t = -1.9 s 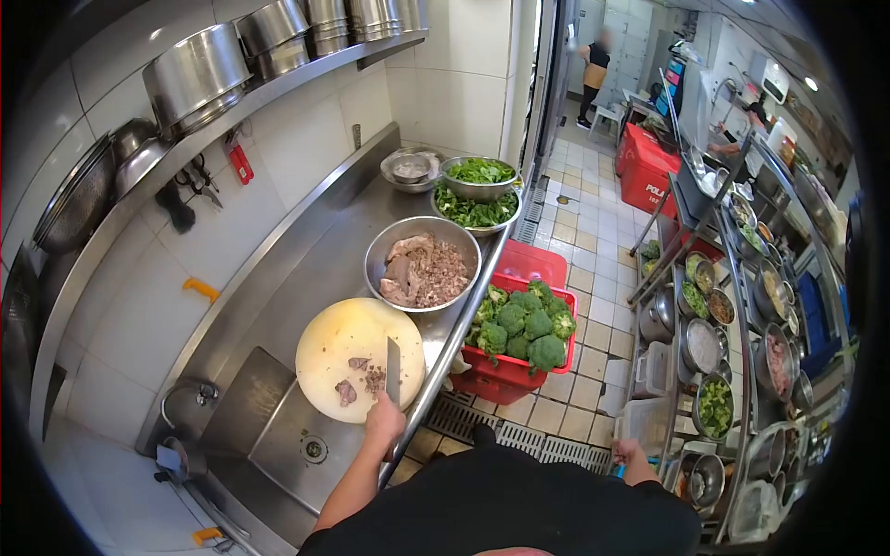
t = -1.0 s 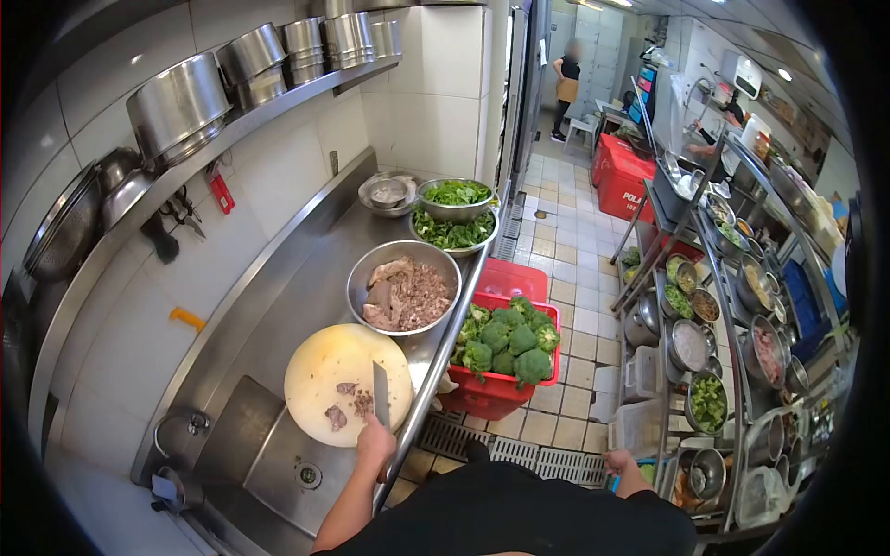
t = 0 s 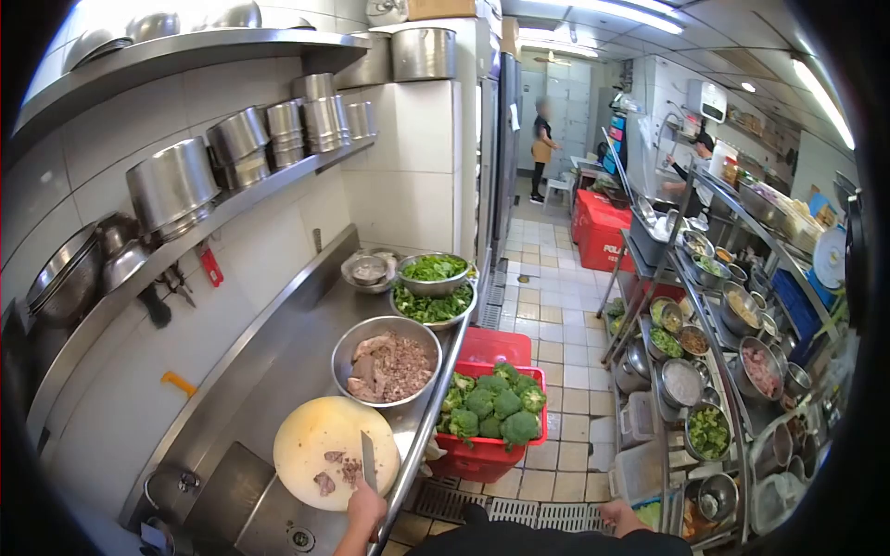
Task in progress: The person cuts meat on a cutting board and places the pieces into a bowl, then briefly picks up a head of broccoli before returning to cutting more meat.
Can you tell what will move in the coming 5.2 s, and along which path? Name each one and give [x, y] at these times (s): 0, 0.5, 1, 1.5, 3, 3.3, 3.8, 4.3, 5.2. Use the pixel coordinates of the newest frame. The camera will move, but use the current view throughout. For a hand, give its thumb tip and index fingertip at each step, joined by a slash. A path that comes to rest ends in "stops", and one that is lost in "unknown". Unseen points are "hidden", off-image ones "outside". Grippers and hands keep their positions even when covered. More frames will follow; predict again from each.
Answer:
steel cleaver: [369, 461] [368, 462] [373, 462] [371, 461] [335, 507] [374, 485] [353, 478] stops
small slice of cooked meat: [334, 456] [334, 456] [334, 456] [334, 456] [338, 453] [362, 410] hidden hidden hidden
left hand: [376, 498]/[358, 485] [376, 498]/[360, 487] [381, 491]/[368, 481] [389, 489]/[365, 483] [340, 527]/[342, 528] [371, 509]/[367, 506] [348, 503]/[339, 498] [356, 512]/[346, 507] [361, 509]/[351, 508]
right hand: [595, 508]/[597, 514] [593, 493]/[595, 500] [585, 489]/[586, 492] [584, 466]/[585, 472] [334, 450]/[341, 450] [358, 416]/[361, 418] [374, 490]/[368, 485] stops

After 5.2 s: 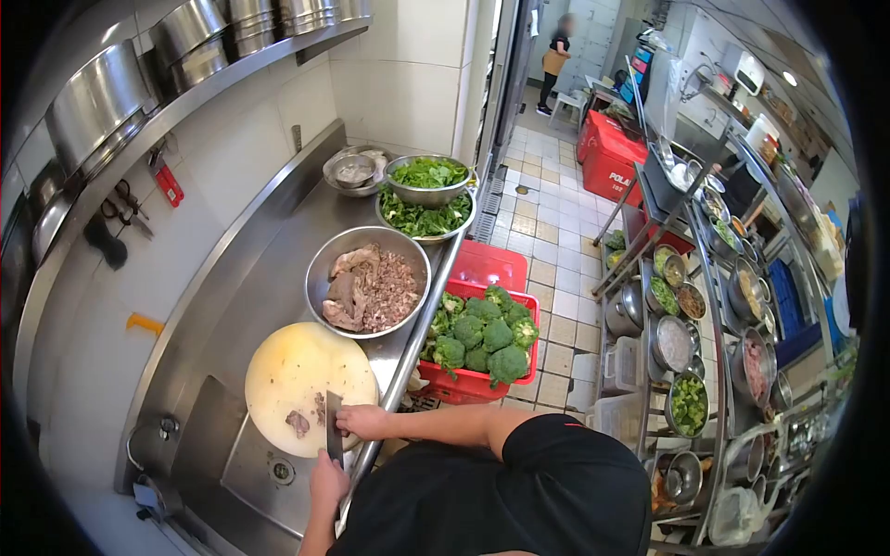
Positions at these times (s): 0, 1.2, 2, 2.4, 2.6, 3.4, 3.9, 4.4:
steel cleaver: [334, 428] [342, 435] [299, 412] [299, 418] [305, 417] [292, 424] [293, 431] [295, 431]
left hand: [337, 463]/[326, 460] [347, 467]/[338, 465] [309, 442]/[304, 443] [306, 446]/[303, 450] [309, 448]/[304, 451] [297, 451]/[299, 450] [299, 461]/[299, 457] [298, 459]/[299, 458]
right hand: [351, 433]/[346, 429] [357, 424]/[354, 422] [363, 417]/[350, 403] [352, 424]/[334, 414] [336, 414]/[317, 392] [356, 430]/[339, 427] [350, 424]/[345, 417] [346, 453]/[336, 445]

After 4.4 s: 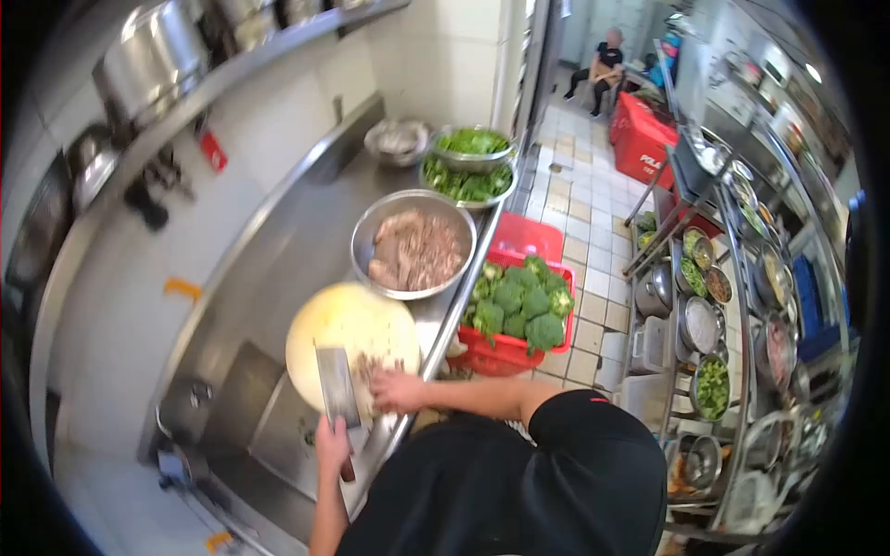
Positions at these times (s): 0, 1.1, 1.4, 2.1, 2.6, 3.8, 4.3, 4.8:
steel cleaver: [338, 389] [356, 385] [351, 381] [353, 378] [356, 375] [364, 389] [367, 385] [376, 387]
left hand: [339, 418]/[340, 417] [351, 410]/[344, 412] [351, 407]/[342, 405] [353, 409]/[336, 384] [357, 407]/[340, 388] [363, 423]/[356, 422] [368, 421]/[360, 417] [377, 423]/[370, 423]
right hand: [387, 412]/[378, 405] [387, 383]/[386, 372] [397, 390]/[384, 373] [384, 383]/[382, 368] [379, 391]/[381, 374] [381, 391]/[377, 379] [389, 391]/[380, 379] [390, 384]/[388, 379]

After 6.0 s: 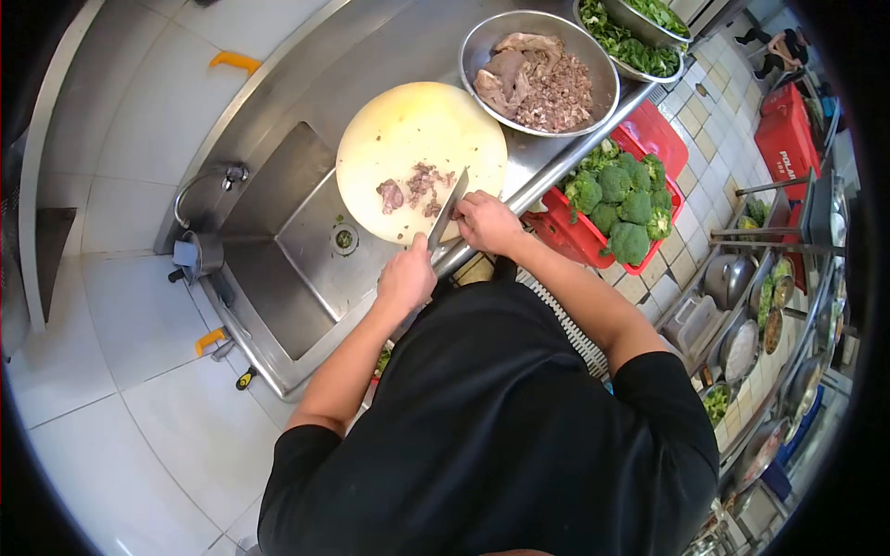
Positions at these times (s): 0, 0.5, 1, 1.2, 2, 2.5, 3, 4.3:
steel cleaver: [446, 213] [448, 227] [438, 189] [462, 206] [461, 183] stops
left hand: [428, 255]/[420, 250] [431, 268]/[421, 264] [419, 221]/[412, 214] [433, 227]/[432, 215] [442, 216]/[428, 203] stops
right hand: [466, 223]/[463, 218] [468, 225]/[470, 221] [559, 242]/[561, 243] [616, 312]/[616, 314] [755, 457]/[758, 464] [761, 461]/[757, 471] [762, 459]/[758, 472] unknown

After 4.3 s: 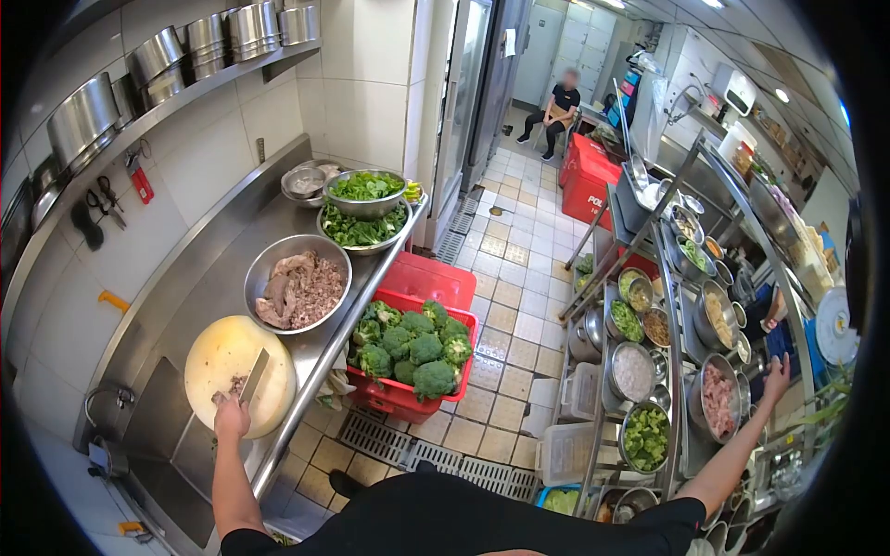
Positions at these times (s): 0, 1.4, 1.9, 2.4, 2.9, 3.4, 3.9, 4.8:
right hand: [777, 355]/[780, 354] [711, 413]/[713, 411] [715, 407]/[715, 410] [716, 407]/[717, 409] [717, 406]/[718, 409] [714, 403]/[717, 402] [723, 388]/[725, 392] [522, 328]/[566, 316]

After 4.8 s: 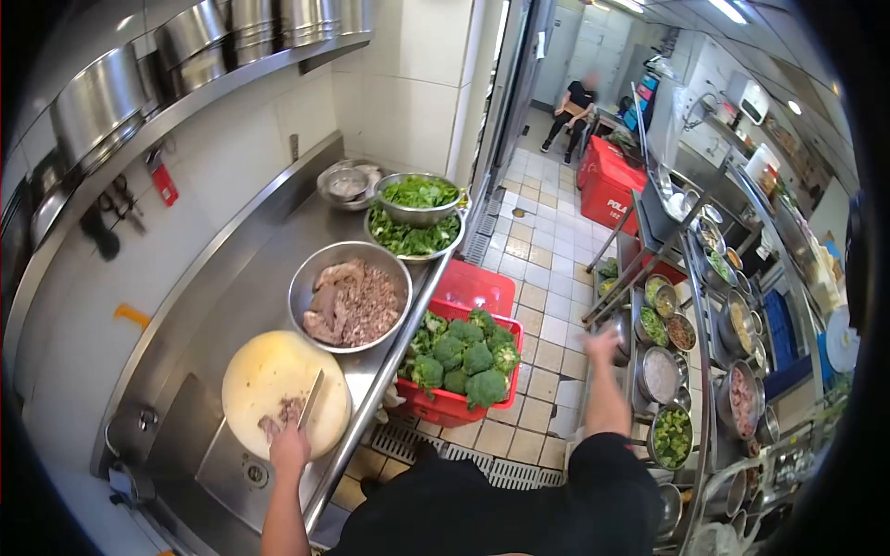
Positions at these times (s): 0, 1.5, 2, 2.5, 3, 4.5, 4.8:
steel cleaver: [309, 402] [307, 403] [306, 403] [283, 392] [246, 376] [202, 433] [257, 435]
large broccoli head: [485, 389] [529, 305] [502, 318] [476, 343] [460, 357] [485, 351] [485, 351]
red basket of broccoli: [460, 359] [460, 359] [460, 359] [460, 359] [452, 367] [447, 374] [447, 374]
chunk of cooked meat: [268, 427] [268, 427] [268, 427] [268, 427] [268, 427] [279, 431] [308, 327]
left hand: [302, 431]/[292, 416] [301, 427]/[294, 426] [299, 430]/[289, 430] [273, 424]/[268, 429] [235, 401]/[240, 410] [208, 457]/[213, 457] [258, 464]/[259, 464]
right hand: [578, 338]/[616, 326] [538, 327]/[544, 312] [502, 351]/[519, 339] [478, 467]/[485, 468] [469, 410]/[471, 404] [274, 436]/[275, 430] [289, 389]/[296, 377]

